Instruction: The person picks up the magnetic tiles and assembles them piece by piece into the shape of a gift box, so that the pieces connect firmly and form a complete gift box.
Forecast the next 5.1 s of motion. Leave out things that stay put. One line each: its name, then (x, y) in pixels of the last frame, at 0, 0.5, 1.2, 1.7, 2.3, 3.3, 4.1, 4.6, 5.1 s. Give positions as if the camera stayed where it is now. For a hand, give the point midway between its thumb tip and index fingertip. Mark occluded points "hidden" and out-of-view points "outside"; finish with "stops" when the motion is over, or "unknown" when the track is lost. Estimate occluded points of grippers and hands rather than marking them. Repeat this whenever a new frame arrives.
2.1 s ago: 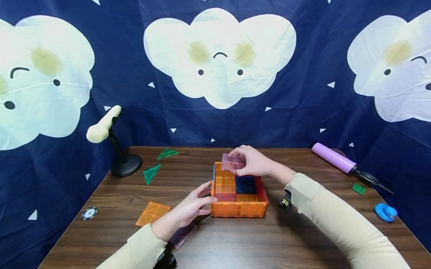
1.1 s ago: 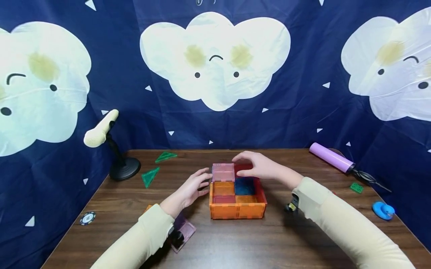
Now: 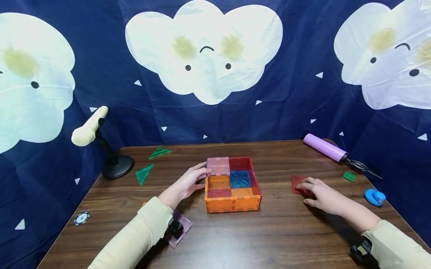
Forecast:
red square magnetic tile: (302, 185) (298, 182) (269, 161) (241, 164) stops
purple square magnetic tile: (178, 229) (178, 229) (178, 229) (178, 229) (178, 229) (184, 221) (220, 187) stops
orange square magnetic tile: (143, 204) (143, 204) (143, 204) (143, 204) (143, 204) (143, 204) (143, 204) (143, 204) (153, 210)
left hand: (203, 166) (203, 166) (203, 167) (203, 167) (194, 196) (181, 218) (219, 191) (195, 189) (155, 224)
right hand: (295, 196) (290, 186) (259, 165) (232, 167) (237, 164) (243, 161) stops

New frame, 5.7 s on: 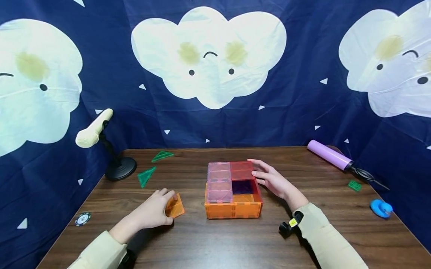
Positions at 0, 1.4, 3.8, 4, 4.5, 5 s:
orange square magnetic tile: (174, 206) (248, 191) (244, 168) stops
green triangular magnetic tile: (145, 176) (145, 176) hidden (165, 182) (163, 182) (175, 173)
left hand: (168, 210) (241, 192) unknown
right hand: (245, 166) (246, 166) (247, 184) stops

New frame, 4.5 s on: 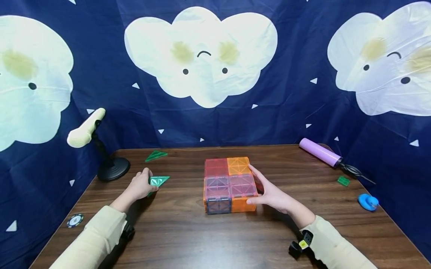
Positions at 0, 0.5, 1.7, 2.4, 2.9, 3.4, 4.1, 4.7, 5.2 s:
green triangular magnetic tile: (158, 181) (170, 172) (219, 172) stops
green triangular magnetic tile: (156, 155) (156, 155) (156, 155) (162, 155) (159, 157) (169, 173) (170, 173) (172, 174) (226, 152)
left hand: (147, 184) (158, 172) (210, 171) (157, 155) (157, 169) (165, 186) (160, 174) (164, 171) (213, 152)

